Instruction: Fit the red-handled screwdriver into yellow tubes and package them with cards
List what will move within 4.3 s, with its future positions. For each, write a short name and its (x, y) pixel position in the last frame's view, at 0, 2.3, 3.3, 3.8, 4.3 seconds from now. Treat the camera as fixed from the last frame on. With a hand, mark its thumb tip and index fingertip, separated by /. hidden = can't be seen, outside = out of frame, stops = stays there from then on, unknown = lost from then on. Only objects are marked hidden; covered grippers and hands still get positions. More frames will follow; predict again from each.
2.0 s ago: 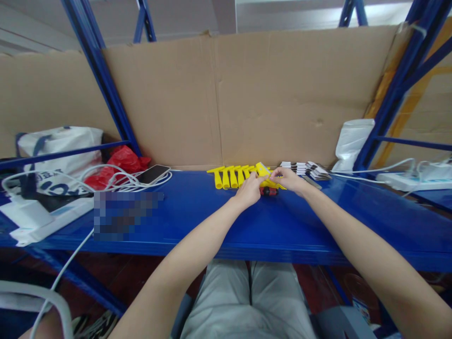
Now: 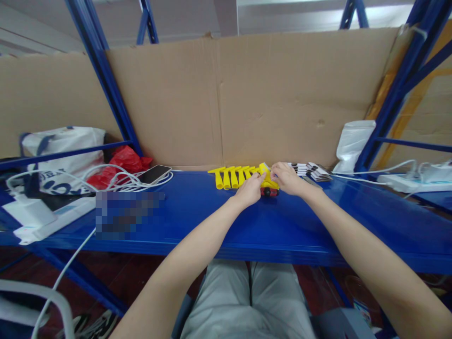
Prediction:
yellow T-shaped tube handle: (266, 177) (250, 188) (252, 189) (252, 190) (256, 195)
small metal screw: hidden hidden hidden (303, 184) (278, 166)
left hand: (257, 187)/(267, 174) (259, 175)/(250, 162) (262, 180)/(252, 165) (264, 180)/(255, 165) (269, 188)/(266, 170)
right hand: (273, 177)/(271, 179) (308, 183)/(309, 187) (309, 188)/(305, 190) (307, 187)/(307, 191) (277, 168)/(281, 165)

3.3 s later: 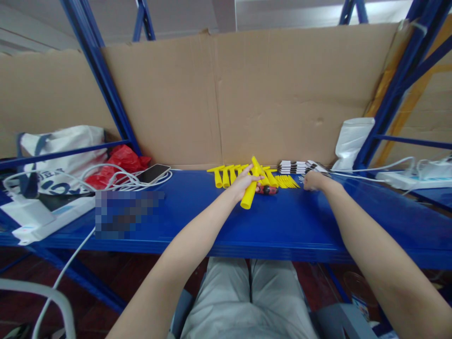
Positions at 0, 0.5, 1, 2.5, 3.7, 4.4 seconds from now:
small metal screw: hidden (302, 182) (277, 164) (272, 168) hidden hidden
red-handled screwdriver: (266, 189) (266, 189) (266, 189) (266, 189) (265, 189) (268, 178)
left hand: (261, 178)/(251, 163) (263, 178)/(254, 163) (268, 186)/(265, 168) (269, 185)/(268, 167) (257, 176)/(249, 163) (254, 173)/(248, 161)
right hand: (308, 186)/(305, 188) (306, 185)/(306, 189) (276, 166)/(280, 163) (271, 168)/(276, 165) (269, 189)/(274, 190) (274, 174)/(283, 176)

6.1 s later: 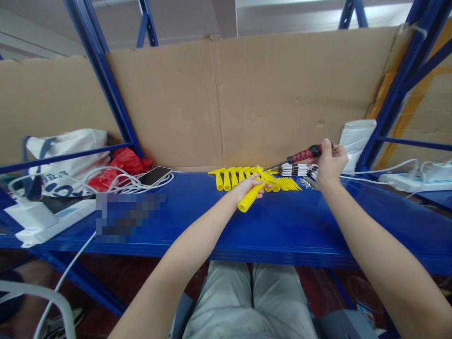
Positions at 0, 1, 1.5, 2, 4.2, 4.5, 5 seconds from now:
red-handled screwdriver: (299, 156) (298, 157) (292, 156) (288, 154) stops
left hand: (263, 183)/(265, 173) (264, 183)/(264, 172) (259, 181)/(256, 170) (254, 179)/(250, 162) stops
right hand: (324, 138)/(327, 148) (325, 135)/(324, 146) (318, 144)/(318, 144) (312, 137)/(312, 143) (306, 145)/(307, 147) (310, 143)/(308, 149) (304, 147)/(308, 147)

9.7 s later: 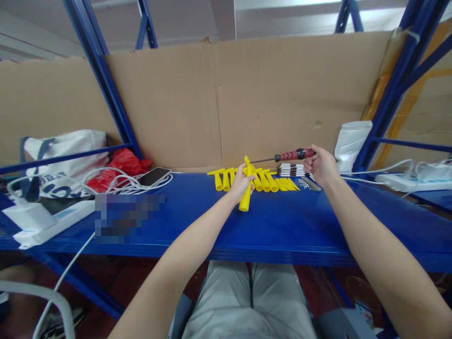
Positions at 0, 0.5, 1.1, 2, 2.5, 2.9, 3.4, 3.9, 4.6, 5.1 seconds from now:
red-handled screwdriver: (285, 156) (283, 153) (283, 152) (281, 153) (283, 156) (282, 155) (283, 158) (282, 154) (284, 155) (289, 166)

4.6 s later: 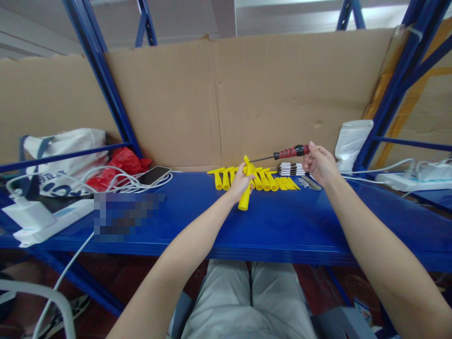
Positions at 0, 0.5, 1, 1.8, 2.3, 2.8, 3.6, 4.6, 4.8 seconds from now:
yellow T-shaped tube handle: (246, 189) (245, 187) (244, 190) (249, 192) (249, 192) (249, 192) (249, 193) (233, 172) (229, 171)
red-handled screwdriver: (284, 153) (289, 165) (282, 174) (270, 192) stops
black and white printed card: hidden hidden hidden (317, 169) (317, 169) (319, 167) (322, 163) (270, 162) (268, 165)
left hand: (253, 177)/(246, 160) (252, 174)/(243, 157) (249, 180)/(249, 169) (248, 181)/(246, 172) (248, 179)/(243, 171) (247, 174)/(242, 167) (243, 175)/(241, 167) (229, 165)/(228, 167) (224, 164)/(224, 166)
right hand: (307, 140)/(311, 151) (308, 147)/(317, 153) (292, 158)/(300, 161) (284, 194)/(287, 190) unknown

